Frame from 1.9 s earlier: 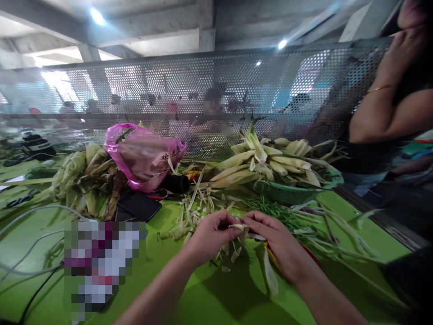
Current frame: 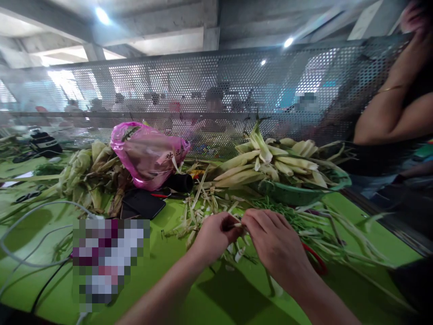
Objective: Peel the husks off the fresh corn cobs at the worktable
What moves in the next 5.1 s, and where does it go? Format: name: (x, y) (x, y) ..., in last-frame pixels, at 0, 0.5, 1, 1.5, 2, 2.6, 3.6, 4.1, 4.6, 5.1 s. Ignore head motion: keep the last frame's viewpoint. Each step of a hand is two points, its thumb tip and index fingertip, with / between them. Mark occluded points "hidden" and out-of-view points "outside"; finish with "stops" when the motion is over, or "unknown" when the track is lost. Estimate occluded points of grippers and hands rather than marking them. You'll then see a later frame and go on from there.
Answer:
bunch of pale corn husk strips: (239, 229) (244, 227) (242, 224) (242, 223) (241, 223) (244, 224) (236, 218) (248, 225) (252, 232) (245, 223)
left hand: (246, 230)/(236, 230) (245, 229)/(247, 230) (241, 222)/(244, 222) (238, 223)/(245, 216) (245, 220)/(250, 230) (248, 220)/(246, 229) (236, 208)/(235, 217) (250, 224)/(247, 231) (255, 233)/(248, 247) (251, 223)/(252, 231)
right hand: (252, 224)/(241, 222) (249, 214)/(247, 224) (246, 217)/(245, 211) (247, 216)/(254, 209) (248, 224)/(247, 207) (258, 213)/(257, 219) (246, 219)/(242, 218) (257, 213)/(255, 218) (255, 213)/(254, 218) (252, 212)/(249, 213)

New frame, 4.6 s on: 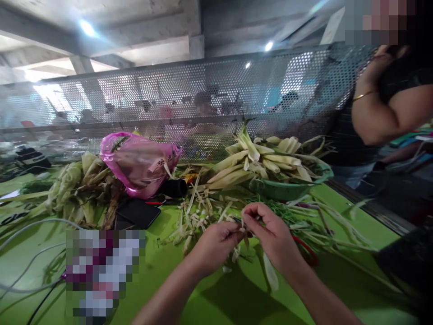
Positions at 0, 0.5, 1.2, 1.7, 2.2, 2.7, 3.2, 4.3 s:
bunch of pale corn husk strips: (244, 231) (237, 223) (235, 224) (232, 224) (229, 227) (224, 227) (227, 224) (230, 227)
left hand: (246, 232)/(240, 246) (241, 222)/(244, 230) (238, 219)/(236, 227) (235, 217)/(232, 225) (232, 216)/(227, 223) (229, 213)/(224, 219) (230, 212)/(225, 217) (238, 229)/(232, 223)
right hand: (245, 212)/(245, 217) (242, 212)/(240, 213) (242, 211)/(242, 216) (238, 218)/(238, 222) (235, 220)/(237, 226) (228, 228)/(229, 232) (230, 223)/(232, 228) (233, 216)/(234, 218)

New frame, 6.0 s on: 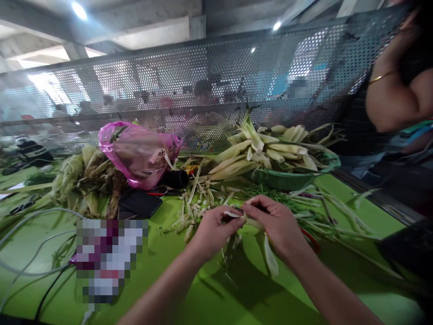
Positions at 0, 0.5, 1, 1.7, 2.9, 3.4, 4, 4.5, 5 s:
bunch of pale corn husk strips: (242, 220) (236, 215) (230, 217) (229, 217) (231, 214) (237, 215) (239, 221) (232, 214) (232, 214)
left hand: (247, 220)/(244, 219) (239, 212)/(237, 208) (228, 209)/(233, 208) (226, 202)/(223, 194) (232, 206)/(229, 218) (240, 217)/(242, 224) (242, 226)/(243, 232) (235, 207)/(237, 216) (236, 209)/(234, 212)
right hand: (243, 204)/(246, 209) (239, 206)/(241, 205) (234, 220)/(233, 209) (232, 215)/(233, 219) (238, 209)/(242, 217) (241, 206)/(242, 211) (241, 208)/(242, 212) (240, 202)/(241, 202) (235, 213)/(237, 205)

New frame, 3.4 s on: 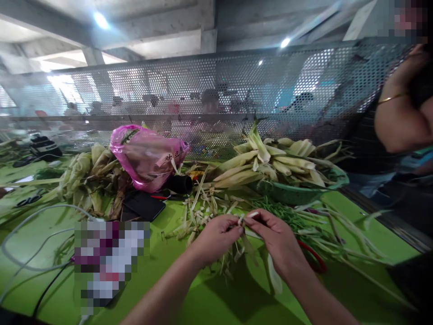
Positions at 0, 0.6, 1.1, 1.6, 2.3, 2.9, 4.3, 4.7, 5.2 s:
bunch of pale corn husk strips: (242, 227) (243, 233) (237, 225) (236, 225) (233, 227) (233, 228) (231, 225) (229, 227) (237, 226)
left hand: (245, 229)/(246, 236) (246, 238)/(247, 244) (240, 218)/(242, 227) (240, 220)/(239, 223) (237, 216)/(231, 216) (238, 219)/(232, 219) (234, 213)/(232, 221) (238, 218)/(232, 222) (235, 223)/(242, 229)
right hand: (246, 218)/(247, 222) (247, 220)/(247, 224) (246, 213)/(246, 213) (240, 224)/(242, 215) (240, 221)/(243, 223) (239, 227)/(239, 230) (245, 223)/(239, 218) (231, 234)/(228, 233) (245, 219)/(245, 222)

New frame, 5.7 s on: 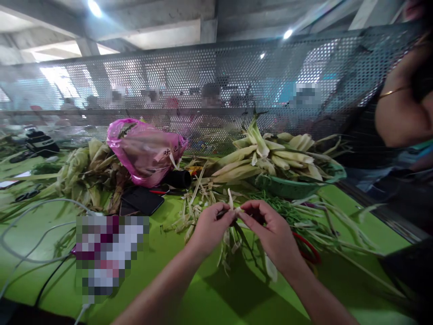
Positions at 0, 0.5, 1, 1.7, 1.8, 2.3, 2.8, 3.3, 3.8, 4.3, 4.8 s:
left hand: (239, 211)/(237, 218) (227, 217)/(232, 220) (236, 224)/(232, 228) (237, 217)/(233, 214) (235, 215)/(226, 210) (235, 221)/(235, 219) (240, 224)/(237, 227) (237, 221)/(236, 224) (234, 224)/(236, 218) (231, 221)/(240, 218) (237, 223)/(241, 219)
right hand: (241, 212)/(242, 210) (241, 220)/(233, 213) (238, 217)/(237, 211) (242, 217)/(239, 216) (244, 217)/(236, 215) (243, 222)/(231, 218) (239, 213)/(248, 210) (242, 217)/(240, 219) (241, 219)/(243, 227) (245, 219)/(246, 227) (248, 221)/(248, 228)

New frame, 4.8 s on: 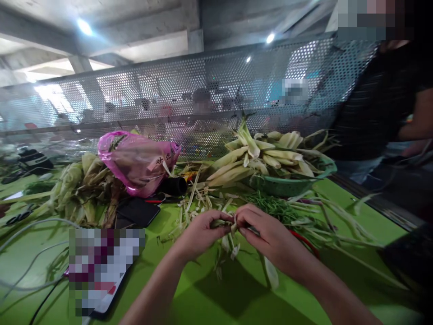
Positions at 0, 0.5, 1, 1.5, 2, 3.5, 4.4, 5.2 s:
left hand: (232, 227)/(236, 223) (231, 224)/(232, 222) (226, 223)/(230, 217) (236, 224)/(232, 220) (234, 228)/(233, 221) (226, 221)/(230, 224) (234, 222)/(237, 216) (235, 222)/(233, 228)
right hand: (242, 225)/(242, 233) (240, 221)/(241, 226) (236, 221)/(238, 228) (239, 219)/(237, 224) (237, 220)/(240, 215) (232, 219)/(232, 215) (235, 221)/(236, 218) (244, 213)/(245, 207)

